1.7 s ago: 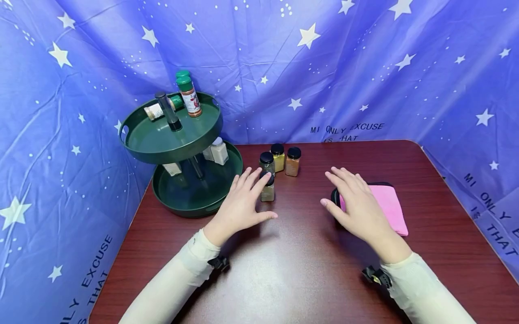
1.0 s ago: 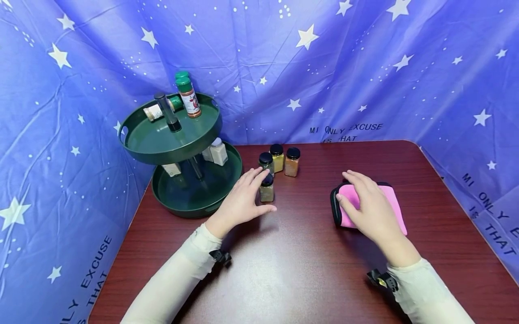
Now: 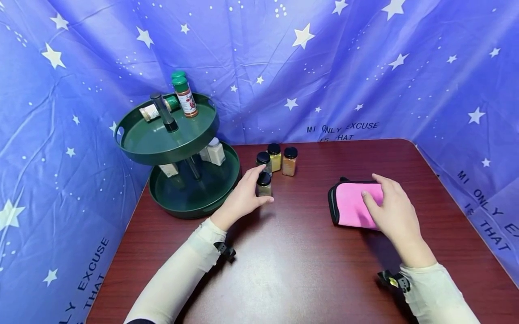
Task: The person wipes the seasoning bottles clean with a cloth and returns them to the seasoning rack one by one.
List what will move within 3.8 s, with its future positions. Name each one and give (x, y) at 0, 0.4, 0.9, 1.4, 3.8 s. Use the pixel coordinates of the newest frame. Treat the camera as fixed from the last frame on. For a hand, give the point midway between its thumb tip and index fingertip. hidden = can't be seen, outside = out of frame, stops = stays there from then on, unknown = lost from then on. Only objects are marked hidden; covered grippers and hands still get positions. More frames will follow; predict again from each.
left hand: (276, 182) (272, 181) (272, 182) (271, 183) (280, 193)
right hand: (377, 183) (387, 185) (394, 191) (397, 196) unknown

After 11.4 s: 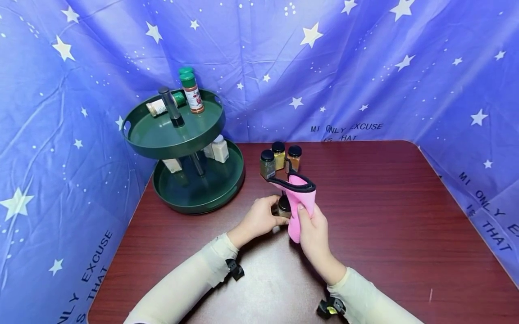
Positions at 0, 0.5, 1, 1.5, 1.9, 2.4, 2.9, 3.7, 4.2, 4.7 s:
pink cloth with black trim: (299, 202) (305, 204) (301, 204) (304, 198) (302, 203) (303, 202) (307, 199) (300, 190) (293, 195) (299, 188)
right hand: (304, 206) (314, 202) (311, 204) (317, 197) (313, 201) (314, 203) (324, 200) (314, 187) (305, 196) (313, 189)

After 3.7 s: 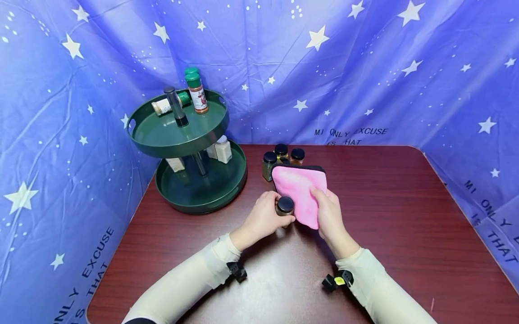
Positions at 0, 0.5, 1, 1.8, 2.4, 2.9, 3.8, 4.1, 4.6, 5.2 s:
right hand: (316, 190) (307, 199) (316, 192) (313, 195) (324, 185) (326, 184) (311, 196) (319, 190) (312, 197) (314, 196)

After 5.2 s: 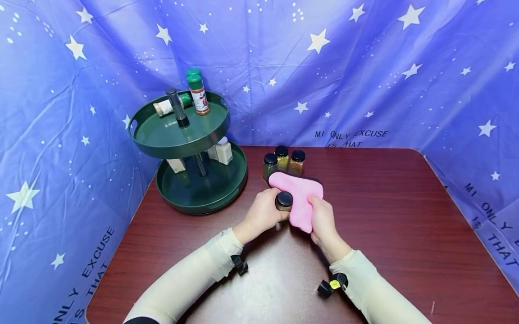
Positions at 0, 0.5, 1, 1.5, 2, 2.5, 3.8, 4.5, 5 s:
black-capped glass jar of gray-brown seasoning: (284, 204) (284, 204) (285, 204) (284, 203) (285, 203) (285, 203) (285, 203) (282, 200) (283, 185)
pink cloth with black trim: (300, 197) (304, 190) (307, 187) (306, 188) (302, 192) (306, 187) (302, 193) (308, 188) (305, 189)
left hand: (294, 208) (294, 208) (295, 205) (293, 205) (295, 206) (295, 206) (295, 205) (292, 201) (294, 186)
right hand: (314, 198) (322, 189) (327, 185) (324, 187) (315, 194) (321, 189) (317, 192) (322, 187) (321, 185)

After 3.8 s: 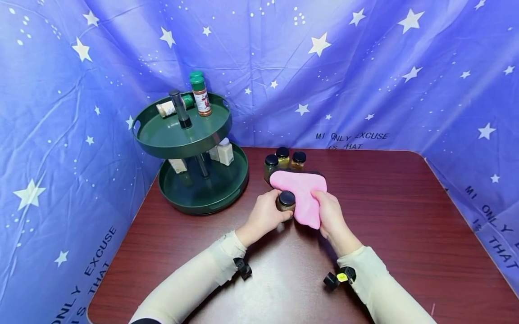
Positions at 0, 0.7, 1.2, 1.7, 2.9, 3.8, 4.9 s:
black-capped glass jar of gray-brown seasoning: (285, 203) (282, 201) (284, 185) (276, 178) (281, 187) (277, 184) (204, 179)
left hand: (296, 206) (293, 202) (295, 187) (287, 179) (291, 188) (290, 188) (211, 179)
right hand: (318, 193) (322, 188) (322, 186) (326, 185) (326, 188) (318, 192) (326, 186)

